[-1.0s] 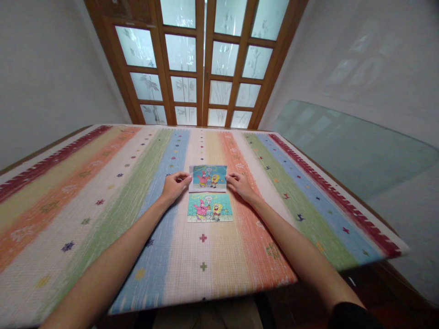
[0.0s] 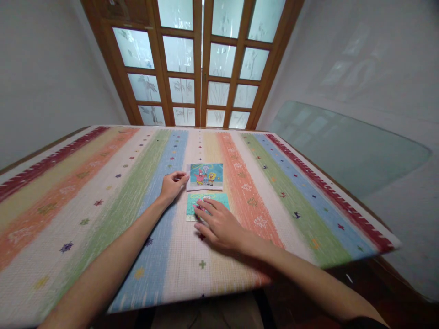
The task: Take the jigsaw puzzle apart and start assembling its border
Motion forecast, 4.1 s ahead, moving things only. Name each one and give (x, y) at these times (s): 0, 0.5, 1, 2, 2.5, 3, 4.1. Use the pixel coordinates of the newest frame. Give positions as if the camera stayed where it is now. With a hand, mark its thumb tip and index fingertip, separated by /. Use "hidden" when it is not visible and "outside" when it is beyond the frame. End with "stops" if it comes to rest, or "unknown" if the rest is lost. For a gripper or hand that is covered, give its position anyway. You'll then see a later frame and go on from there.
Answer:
SpongeBob jigsaw puzzle: (207, 205) (208, 206) (208, 206) (251, 193) (257, 180) (255, 172) (254, 173)
left hand: (192, 175)/(187, 177) (192, 176)/(187, 177) (189, 177)/(186, 176) (210, 217)/(214, 213) (203, 211)/(206, 200) stops

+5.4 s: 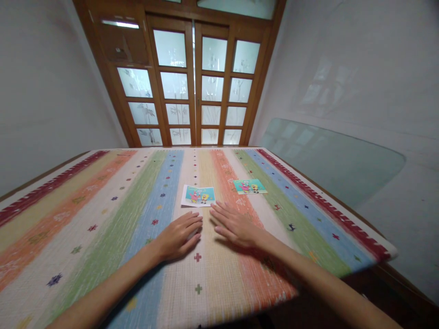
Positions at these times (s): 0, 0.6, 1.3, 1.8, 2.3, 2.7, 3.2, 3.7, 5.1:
left hand: (198, 236)/(207, 228) (193, 247)/(203, 225) (190, 246)/(199, 222) stops
right hand: (216, 232)/(207, 212) (213, 250)/(204, 227) (214, 245)/(207, 225) stops

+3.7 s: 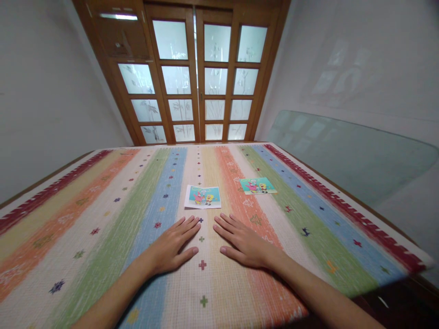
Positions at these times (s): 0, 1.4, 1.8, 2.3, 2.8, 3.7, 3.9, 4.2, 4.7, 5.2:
SpongeBob reference picture sheet: (203, 196) (203, 196) (203, 196) (203, 196) (203, 196) (112, 230) (90, 236) (95, 231) (101, 227) (101, 227)
SpongeBob jigsaw puzzle: (258, 186) (258, 186) (258, 186) (258, 186) (258, 186) (258, 186) (258, 186) (255, 185) (224, 210) (211, 222)
left hand: (195, 251)/(204, 225) (196, 251)/(203, 226) (196, 251)/(204, 226) (196, 251)/(203, 225) (202, 231)/(210, 224) (124, 244)/(132, 227) (99, 251)/(110, 232) (101, 246)/(113, 229) (157, 222)/(160, 208) (207, 242)/(206, 211)

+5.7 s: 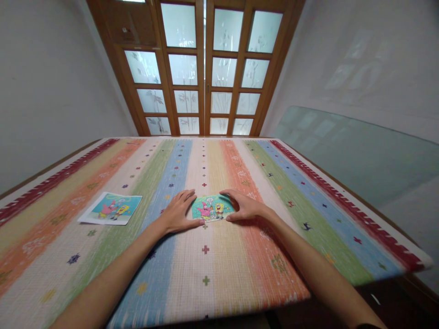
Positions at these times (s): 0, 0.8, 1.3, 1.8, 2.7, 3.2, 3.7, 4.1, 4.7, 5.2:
SpongeBob jigsaw puzzle: (212, 207) (214, 210) (214, 208) (203, 201) (203, 201) (203, 204) (202, 204) (202, 204) (207, 203) (203, 205)
left hand: (203, 224)/(198, 199) (204, 222)/(206, 195) (205, 207)/(208, 202) (192, 190)/(192, 190) (191, 195)/(192, 185) (195, 196)/(192, 186) (193, 195)/(189, 187) (196, 197)/(197, 194) (204, 198)/(206, 187) (198, 198)/(200, 191)
right hand: (228, 221)/(218, 195) (222, 209)/(219, 190) (220, 202)/(217, 193) (211, 188)/(210, 187) (212, 181)/(210, 180) (207, 188)/(206, 187) (206, 190)/(205, 190) (207, 193)/(202, 193) (214, 197)/(210, 193) (209, 202)/(205, 193)

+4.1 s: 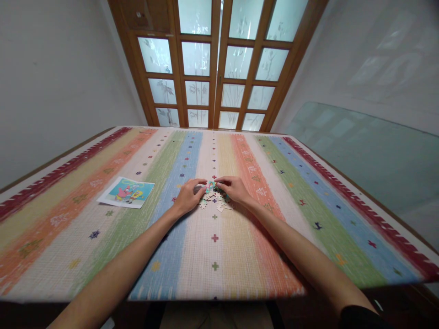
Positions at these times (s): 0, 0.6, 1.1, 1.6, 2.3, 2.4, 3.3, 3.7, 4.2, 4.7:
left hand: (206, 188)/(207, 185) (213, 190)/(215, 180) (208, 189)/(210, 182) (211, 195)/(216, 191) (201, 189)/(204, 180) (201, 192)/(205, 182) (209, 188)/(211, 188) (208, 187)/(207, 183) (211, 201)/(207, 185) (229, 208)/(221, 182)
right hand: (216, 185)/(212, 184) (223, 189)/(219, 185) (219, 194)/(215, 185) (214, 194)/(210, 192) (217, 197)/(211, 189) (217, 199)/(213, 191) (209, 195)/(210, 195) (215, 191)/(216, 195) (220, 194)/(214, 191) (228, 177)/(220, 176)

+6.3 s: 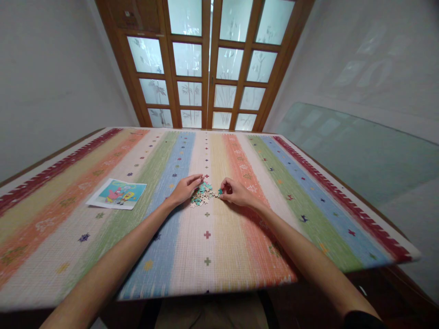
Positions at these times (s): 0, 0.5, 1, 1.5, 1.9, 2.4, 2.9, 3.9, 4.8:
SpongeBob jigsaw puzzle: (204, 194) (204, 193) (203, 194) (198, 195) (198, 195) (200, 195) (202, 196) (202, 191) (185, 186)
left hand: (202, 180)/(205, 178) (196, 194)/(199, 189) (190, 192)/(198, 188) (189, 197)/(192, 194) (187, 194)/(191, 187) (189, 198)/(191, 190) (213, 207)/(205, 178) (201, 184)/(205, 184) (188, 179)/(190, 177)
right hand: (220, 197)/(221, 191) (222, 190)/(217, 191) (218, 189)/(208, 189) (204, 199)/(200, 191) (207, 195)/(201, 187) (210, 201)/(205, 190) (206, 190)/(200, 176) (234, 182)/(229, 178) (231, 183)/(226, 185)

